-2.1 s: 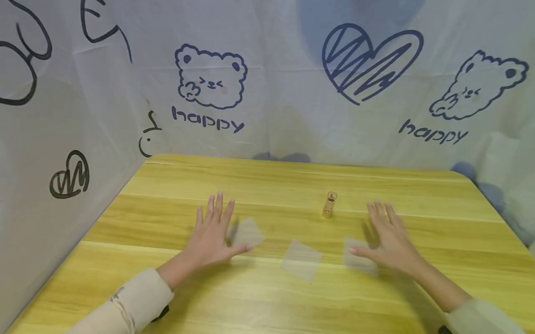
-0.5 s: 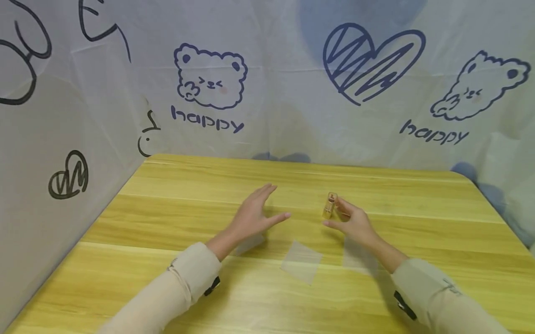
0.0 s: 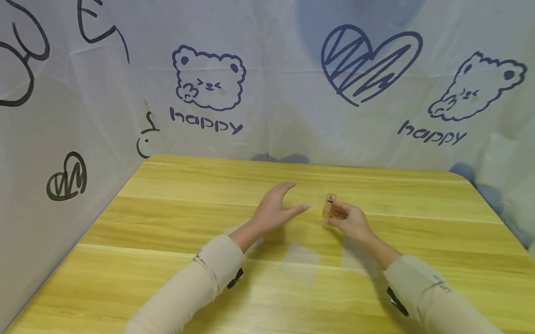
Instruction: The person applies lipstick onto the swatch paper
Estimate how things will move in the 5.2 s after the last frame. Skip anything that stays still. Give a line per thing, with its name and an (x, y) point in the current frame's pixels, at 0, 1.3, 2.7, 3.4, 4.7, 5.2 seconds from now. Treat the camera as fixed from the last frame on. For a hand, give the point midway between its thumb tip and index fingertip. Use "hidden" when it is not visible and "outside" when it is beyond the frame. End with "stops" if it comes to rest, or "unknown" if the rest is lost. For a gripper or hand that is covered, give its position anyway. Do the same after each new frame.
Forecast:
red lipstick in metallic tube: (329, 210) (330, 211) (325, 213) (320, 219) (317, 237) (313, 245)
clear lipstick cap: (330, 200) (330, 200) (326, 200) (318, 205) (304, 228) (298, 243)
left hand: (298, 192) (325, 192) (325, 197) (318, 200) (301, 223) (294, 240)
right hand: (323, 209) (322, 212) (319, 214) (315, 220) (314, 237) (312, 242)

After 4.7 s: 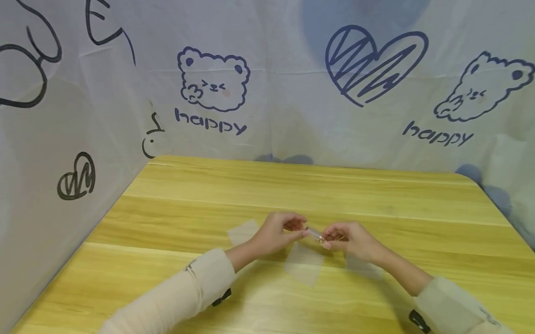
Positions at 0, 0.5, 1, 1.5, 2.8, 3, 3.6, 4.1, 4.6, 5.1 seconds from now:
red lipstick in metallic tube: (320, 238) (317, 246) (311, 250) (308, 251) (311, 257) (311, 254) (315, 245) (318, 232) stops
clear lipstick cap: (307, 229) (301, 243) (295, 247) (289, 250) (288, 255) (286, 251) (288, 240) (294, 221) (300, 213) (301, 212)
left hand: (304, 224) (297, 240) (294, 247) (301, 250) (295, 255) (293, 252) (292, 241) (296, 223) (299, 214) (299, 211)
right hand: (318, 238) (315, 243) (310, 248) (307, 248) (309, 255) (312, 254) (316, 243) (318, 235) stops

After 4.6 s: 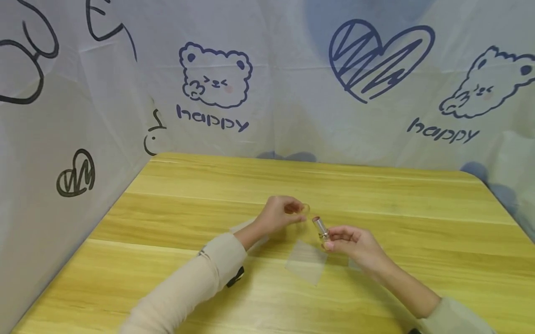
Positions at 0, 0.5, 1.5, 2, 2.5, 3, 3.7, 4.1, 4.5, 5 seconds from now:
red lipstick in metallic tube: (323, 231) (325, 230) (327, 230) (325, 230) (321, 234) (315, 238) (307, 241) (304, 242) stops
left hand: (302, 211) (302, 208) (300, 208) (294, 201) (296, 210) (300, 223) (305, 232) stops
right hand: (320, 235) (321, 235) (322, 235) (320, 235) (317, 236) (310, 239) (302, 243) (299, 244) stops

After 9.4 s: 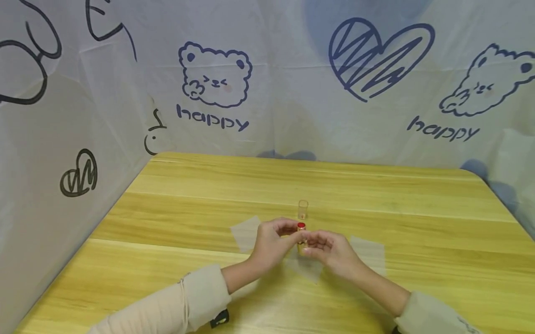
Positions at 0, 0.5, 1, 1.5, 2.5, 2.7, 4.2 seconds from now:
red lipstick in metallic tube: (302, 237) (302, 238) (302, 237) (302, 234) (288, 215) (283, 213) (259, 220)
left hand: (303, 227) (303, 229) (303, 229) (299, 228) (251, 219) (248, 223) unknown
right hand: (299, 241) (298, 242) (298, 244) (299, 240) (288, 222) (284, 220) (260, 218)

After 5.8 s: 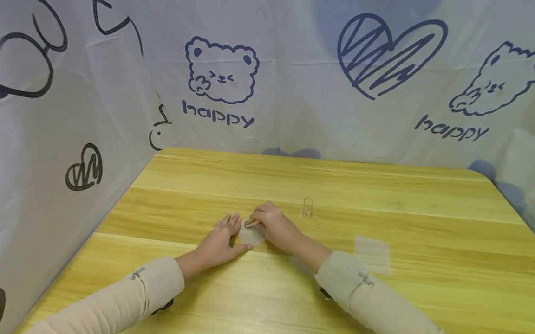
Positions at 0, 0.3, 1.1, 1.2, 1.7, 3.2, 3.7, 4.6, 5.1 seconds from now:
red lipstick in metallic tube: (252, 223) (250, 223) (251, 224) (252, 225) (255, 227) (267, 234) (269, 236) (286, 223) (295, 225)
right hand: (252, 219) (250, 221) (253, 224) (253, 224) (258, 223) (270, 230) (271, 231) (285, 220) (296, 225)

